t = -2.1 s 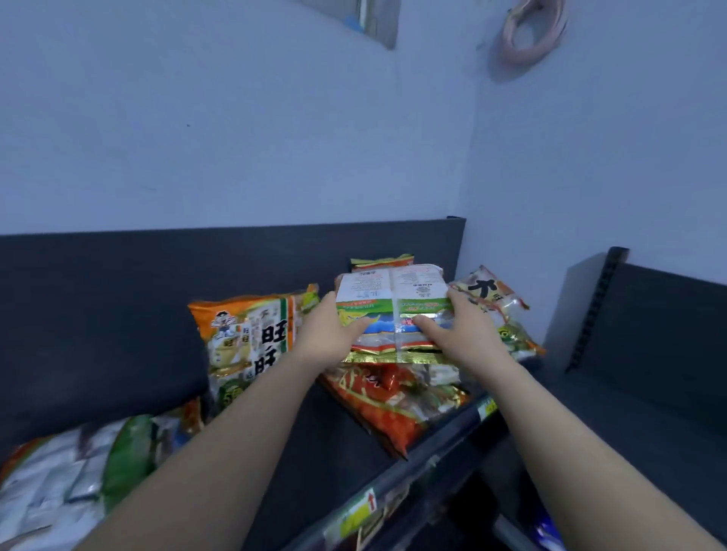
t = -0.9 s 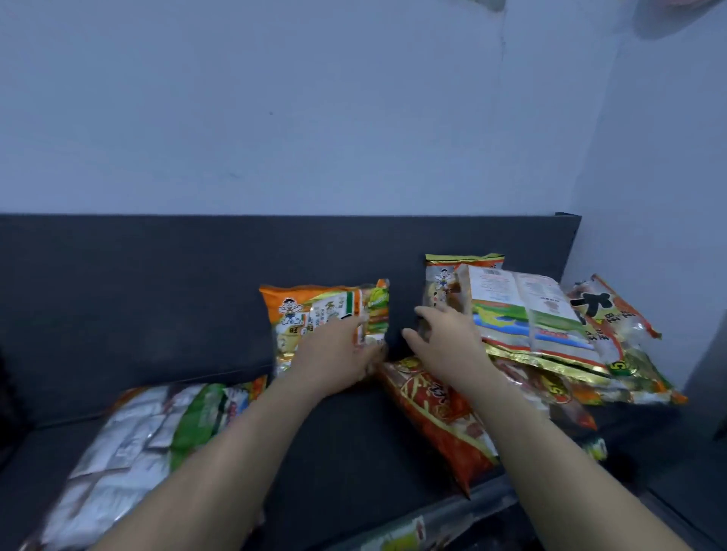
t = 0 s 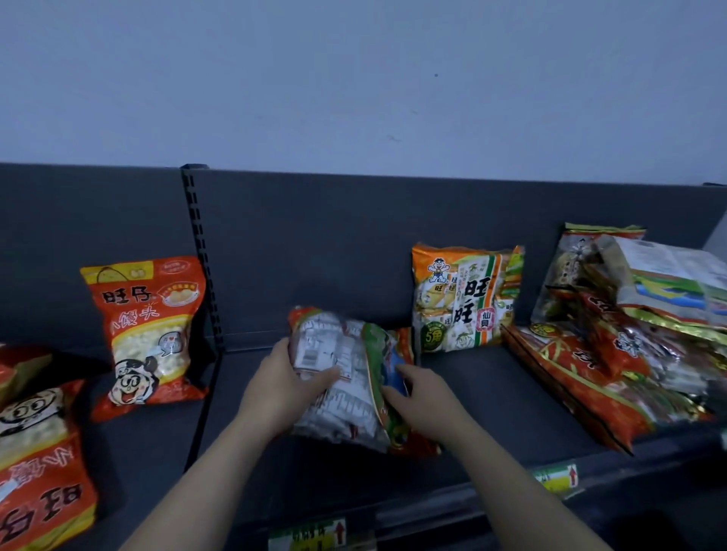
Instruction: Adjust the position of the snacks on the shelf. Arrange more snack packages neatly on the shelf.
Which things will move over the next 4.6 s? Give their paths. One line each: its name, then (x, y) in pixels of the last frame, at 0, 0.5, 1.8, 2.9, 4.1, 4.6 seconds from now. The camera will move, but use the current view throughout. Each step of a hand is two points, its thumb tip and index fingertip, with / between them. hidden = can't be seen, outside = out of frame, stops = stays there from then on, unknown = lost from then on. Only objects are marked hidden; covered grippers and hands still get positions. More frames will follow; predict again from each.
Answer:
red snow rice cracker bag: (352, 381) (502, 277) (694, 261) hidden outside outside
left hand: (343, 367)/(308, 347) (520, 288)/(495, 254) outside/(699, 243) (343, 418)/(295, 409) (618, 323)/(576, 298) (697, 262)/(643, 264)
right hand: (381, 383)/(395, 357) (580, 290)/(586, 287) outside (375, 383)/(368, 348) (682, 320)/(674, 319) outside

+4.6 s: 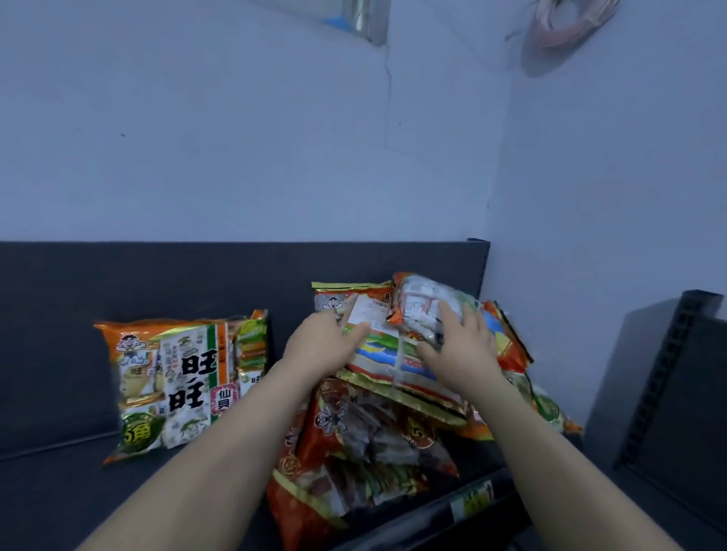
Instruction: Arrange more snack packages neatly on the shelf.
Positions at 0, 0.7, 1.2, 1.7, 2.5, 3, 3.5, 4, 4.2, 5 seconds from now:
red snow rice cracker bag: (449, 312) (450, 292) (394, 219) (254, 259) outside outside outside outside outside (38, 397)
left hand: (367, 321)/(341, 325) (433, 330)/(428, 271) (378, 239)/(353, 227) (214, 277)/(195, 261) outside outside outside outside outside (359, 384)/(355, 329)
right hand: (420, 339)/(442, 300) (494, 300)/(478, 287) (452, 260)/(486, 240) (314, 276)/(333, 268) outside/(34, 425) outside/(57, 414) outside/(35, 432) outside/(48, 425) (12, 437)/(49, 407) (424, 369)/(442, 356)

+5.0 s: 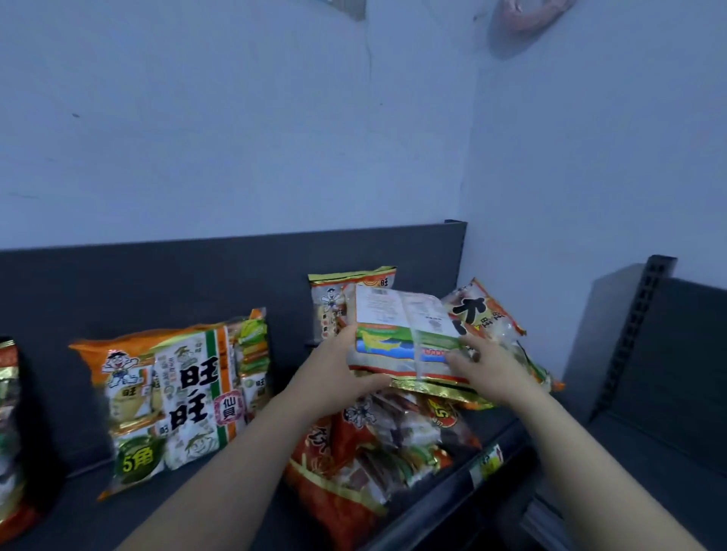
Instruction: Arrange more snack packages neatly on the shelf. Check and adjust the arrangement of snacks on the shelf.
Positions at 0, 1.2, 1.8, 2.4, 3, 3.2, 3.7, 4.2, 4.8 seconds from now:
white and gold large rice cracker bag: (407, 337) (363, 286) (348, 258) (393, 321) (383, 324) (384, 325) (396, 324) (385, 331) (391, 344)
red snow rice cracker bag: (403, 420) (403, 420) (403, 420) (403, 420) (403, 420) (403, 420) (377, 408) (329, 409) (275, 430)
left hand: (393, 374)/(376, 319) (369, 312)/(314, 259) (352, 282)/(330, 260) (415, 337)/(418, 321) (358, 320)/(349, 318) (356, 356)/(345, 337) (352, 406)/(358, 402) (259, 346)/(265, 333) (175, 355)/(198, 353)
right hand: (447, 352)/(458, 336) (430, 296)/(436, 267) (483, 311)/(478, 294) (514, 318)/(510, 306) (463, 308)/(457, 296) (451, 340)/(451, 320) (386, 387)/(394, 331) (384, 371)/(399, 326) (332, 378)/(343, 366)

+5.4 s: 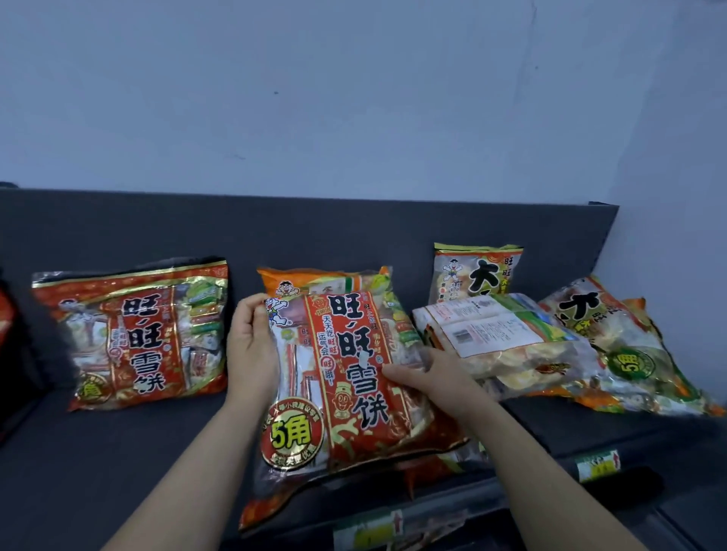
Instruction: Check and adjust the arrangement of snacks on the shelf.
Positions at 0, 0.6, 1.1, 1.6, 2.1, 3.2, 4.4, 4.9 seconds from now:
red snow rice cracker bag: (346, 386) (298, 376) (158, 358) (151, 383) (148, 380) (146, 384) (121, 376) (125, 375)
left hand: (262, 306)/(273, 297) (215, 352)/(243, 370) (58, 368)/(75, 368) (56, 429)/(33, 390) (21, 372)/(1, 344) (35, 330)/(50, 324) (129, 392)/(43, 348) (395, 396)/(339, 384)
right hand: (382, 372)/(392, 362) (332, 350)/(341, 345) (181, 340)/(200, 335) (161, 412)/(209, 375) (152, 415)/(211, 365) (153, 420)/(207, 376) (213, 397)/(245, 349) (447, 378)/(452, 343)

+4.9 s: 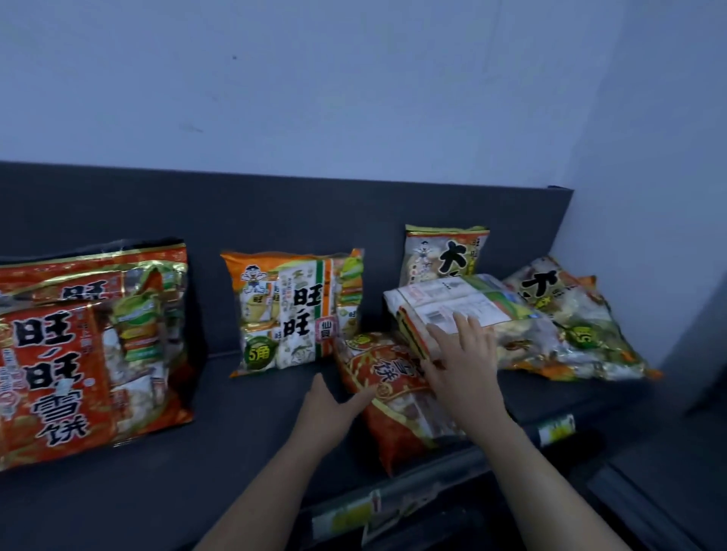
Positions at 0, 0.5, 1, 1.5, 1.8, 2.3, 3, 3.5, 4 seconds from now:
white and gold large rice cracker bag: (457, 312) (464, 312) (446, 338) (455, 344) stops
red snow rice cracker bag: (398, 392) (415, 390) (327, 413) (327, 342) (299, 346) (126, 400) (136, 413) (121, 415) (38, 442)
left hand: (374, 378)/(315, 370) (418, 387)/(395, 385) (318, 429)/(285, 410) (339, 419)/(302, 386) (182, 419)/(151, 385) outside outside outside (311, 368)/(297, 334)
right hand: (424, 357)/(428, 323) (455, 350)/(437, 332) (444, 368)/(440, 371) (377, 398)/(382, 365) (332, 406)/(340, 360) (107, 447)/(129, 401) (77, 492)/(145, 412) (165, 415)/(202, 373) (393, 352)/(411, 329)

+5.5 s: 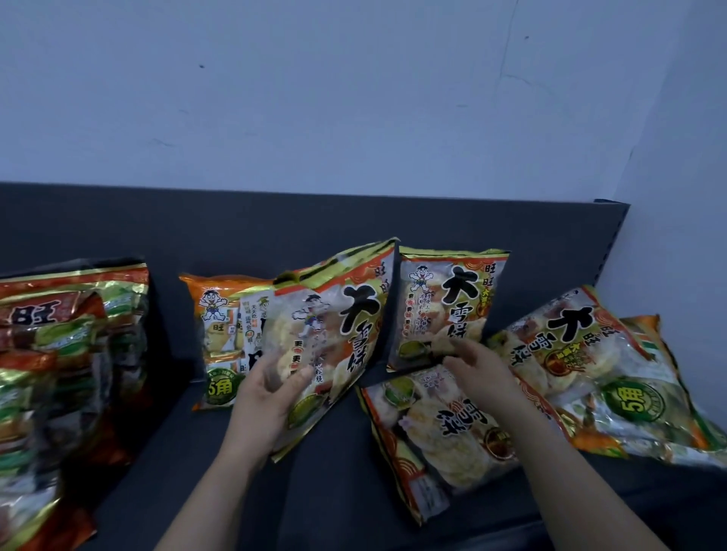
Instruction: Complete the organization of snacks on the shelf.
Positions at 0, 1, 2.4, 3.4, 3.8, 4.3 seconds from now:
white and gold large rice cracker bag: (329, 335) (421, 396) stops
orange senbei cracker bag: (638, 395) (632, 390) outside (308, 390) (241, 373) (259, 379)
left hand: (314, 370)/(301, 351) (541, 388)/(516, 347) outside (245, 403)/(245, 333) (176, 349)/(106, 287) (217, 421)/(188, 373)
right hand: (446, 354)/(447, 334) (675, 389)/(704, 389) outside (330, 361)/(377, 301) (253, 375)/(292, 347) (255, 408)/(303, 373)

